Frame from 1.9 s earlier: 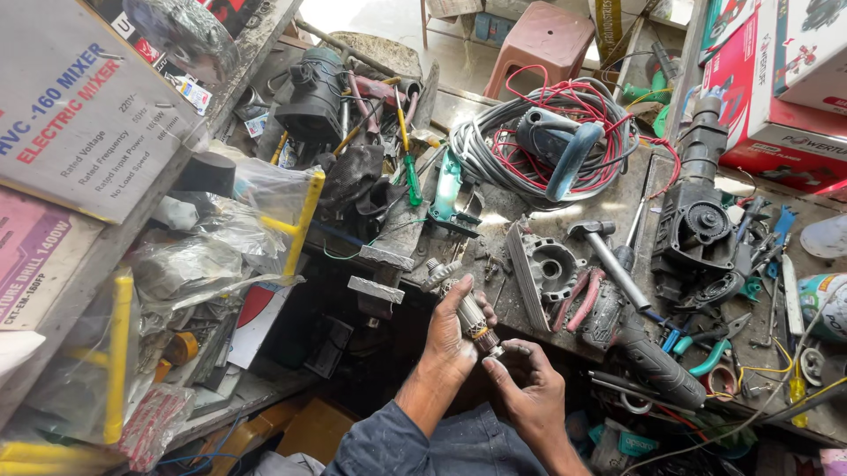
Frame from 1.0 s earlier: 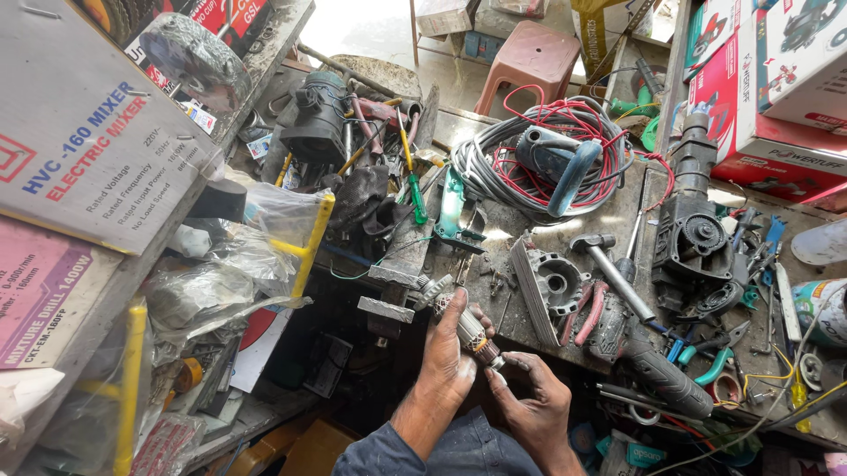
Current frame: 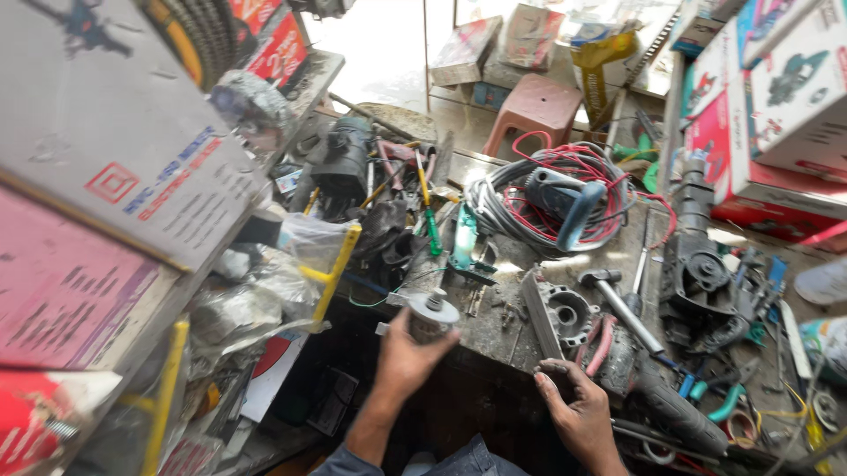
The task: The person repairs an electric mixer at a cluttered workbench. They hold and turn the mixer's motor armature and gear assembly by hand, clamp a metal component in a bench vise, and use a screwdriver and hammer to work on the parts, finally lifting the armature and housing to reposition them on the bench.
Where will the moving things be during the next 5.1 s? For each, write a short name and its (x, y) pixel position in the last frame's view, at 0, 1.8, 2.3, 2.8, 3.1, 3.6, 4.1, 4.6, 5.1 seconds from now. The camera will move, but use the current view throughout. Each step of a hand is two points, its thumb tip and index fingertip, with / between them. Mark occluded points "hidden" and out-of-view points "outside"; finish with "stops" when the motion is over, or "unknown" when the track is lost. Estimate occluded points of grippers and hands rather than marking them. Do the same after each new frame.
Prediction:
motor armature: (431, 317) (405, 280) (413, 277) (421, 283) (482, 356) (495, 378) (497, 362) (495, 323) (492, 317)
metal bearing puller: hidden hidden hidden hidden (592, 340) (561, 355) (541, 355) (523, 316) (523, 305)
left hand: (459, 333)/(439, 308) (426, 288)/(407, 271) (429, 287)/(412, 271) (441, 300)/(424, 273) (507, 395)/(489, 347) (519, 418)/(501, 347) (521, 387)/(507, 336) (525, 340)/(512, 304) (525, 329)/(508, 301)
right hand: (541, 379)/(542, 368) (752, 273)/(758, 279) unknown

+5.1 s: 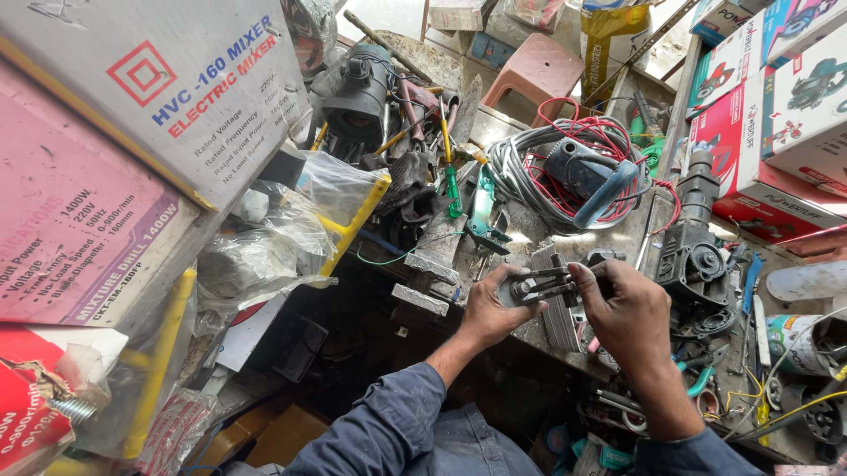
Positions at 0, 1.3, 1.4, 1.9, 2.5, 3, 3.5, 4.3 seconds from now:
right hand: (578, 272)/(594, 281) (579, 279)/(580, 271) (579, 282)/(576, 269) (578, 292)/(574, 272) (575, 281)/(588, 276) (585, 284)/(581, 275) (573, 281)/(590, 281) (583, 291)/(575, 277)

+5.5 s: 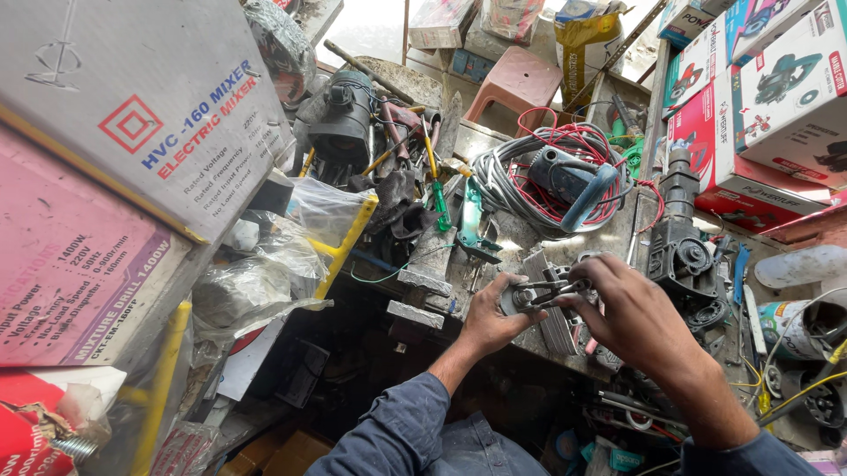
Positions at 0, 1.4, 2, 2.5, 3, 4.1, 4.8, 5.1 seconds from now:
right hand: (574, 296)/(583, 274) (577, 294)/(568, 282) (576, 295)/(564, 282) (550, 291)/(553, 267) (547, 293)/(550, 270) (571, 295)/(562, 284) stops

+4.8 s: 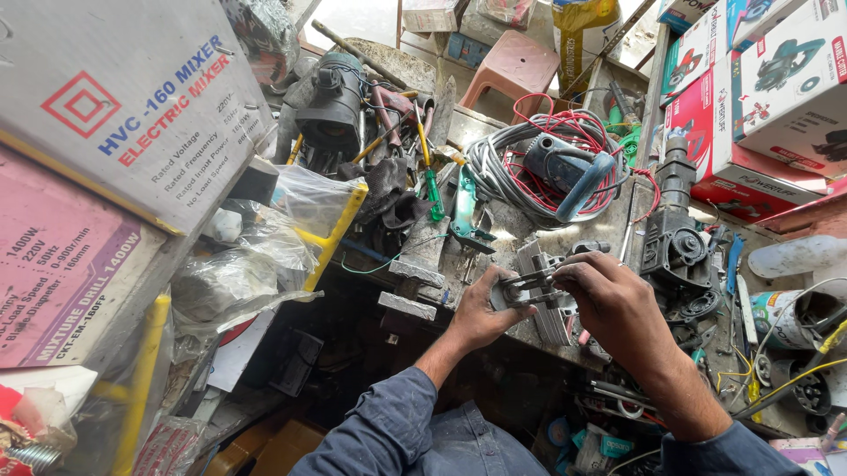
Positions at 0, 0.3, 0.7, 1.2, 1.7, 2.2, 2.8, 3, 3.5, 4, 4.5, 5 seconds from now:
metal bearing puller: (533, 287) (533, 288) (533, 289) (539, 284) (538, 281) (538, 280) (535, 284) (537, 283) (544, 286) (536, 286) (542, 283) (509, 270)
left hand: (534, 312)/(515, 284) (534, 312)/(515, 283) (534, 314)/(515, 284) (538, 313)/(518, 284) (534, 310)/(518, 281) (535, 310)/(517, 283) (531, 309)/(515, 282) (531, 309)/(516, 281) (532, 311)/(516, 283) (526, 309)/(513, 283) (526, 305)/(512, 285) (514, 292)/(495, 266)
right hand: (564, 286)/(561, 273) (564, 288)/(561, 277) (555, 282)/(562, 270) (561, 280)/(583, 278) (568, 276)/(579, 272) (564, 285)/(583, 274) (560, 281)/(577, 277) (575, 289)/(575, 272) (528, 297)/(542, 254) (523, 276)/(530, 258) (534, 297)/(555, 255) (734, 346)/(731, 337)

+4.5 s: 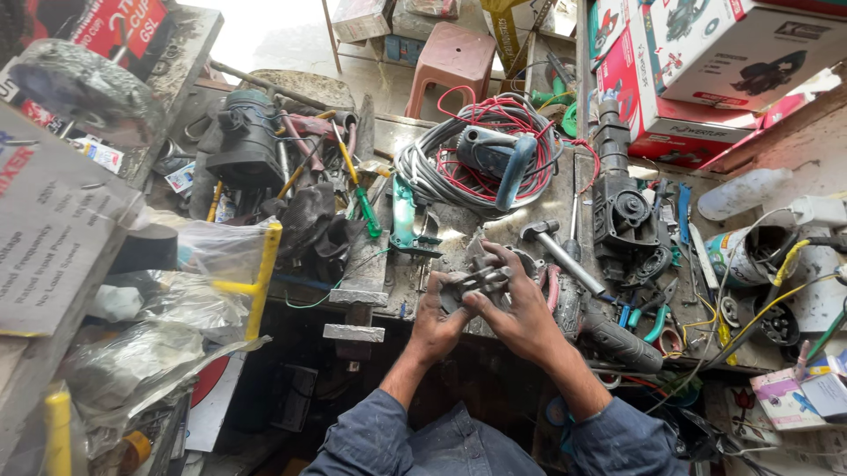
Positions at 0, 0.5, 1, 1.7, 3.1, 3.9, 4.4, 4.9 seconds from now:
motor armature: (453, 294) (438, 287) (444, 287) (454, 287) (307, 314) (311, 310) (298, 306) (309, 312)
metal bearing puller: (484, 279) (456, 271) (463, 270) (478, 268) (349, 293) (356, 292) (341, 286) (355, 300)
small steel wrench: (691, 272) (691, 272) (699, 278) (710, 272) hidden hidden hidden hidden
vise sliding jaw: (353, 333) (353, 333) (353, 333) (353, 333) (353, 333) (373, 332) (352, 335) (370, 335)
left hand: (477, 303)/(459, 286) (464, 292)/(443, 269) (470, 289)/(449, 271) (484, 292)/(462, 276) (336, 326)/(305, 282) (335, 326)/(306, 274) (325, 322)/(294, 273) (336, 331)/(314, 274)
right hand: (474, 297)/(488, 250) (689, 299)/(686, 289) (674, 322)/(694, 311) (706, 285)/(694, 289) (387, 364)/(391, 383) (348, 375)/(372, 386) (276, 349)/(253, 372) (379, 378)/(407, 408)

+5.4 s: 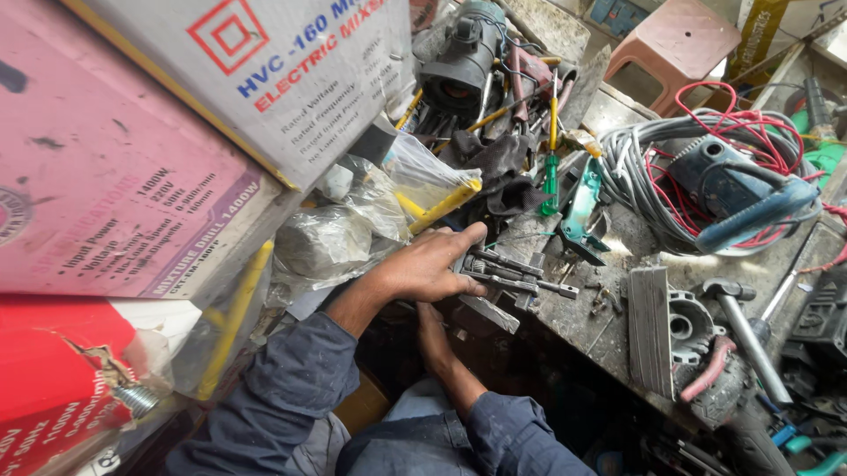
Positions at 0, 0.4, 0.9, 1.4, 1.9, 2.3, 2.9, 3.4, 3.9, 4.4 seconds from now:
motor armature: (462, 262) (465, 272) (467, 271) (469, 272) (468, 274) (471, 275) (473, 275) stops
metal bearing puller: (510, 274) (504, 289) (507, 288) (509, 290) stops
vise handle: (481, 350) (482, 353) (482, 353) (481, 351) (459, 335) (462, 340) (467, 347) (485, 350) hidden hidden
left hand: (478, 293)/(479, 230) (474, 301)/(484, 246) (478, 298)/(481, 241) (478, 299)/(484, 238) (478, 300)/(485, 234) (480, 300)/(485, 233) (478, 300)/(500, 244) (479, 301)/(500, 244) (473, 316)/(501, 239) (472, 325)/(499, 244)
right hand: (411, 282)/(398, 272) (471, 359)/(478, 380) (478, 361)/(474, 371) (475, 350)/(479, 353) (441, 295)/(438, 287) (420, 273)/(403, 269) (480, 341)/(470, 340) (478, 367)/(463, 366) (430, 290)/(429, 287) (417, 263)/(412, 266)

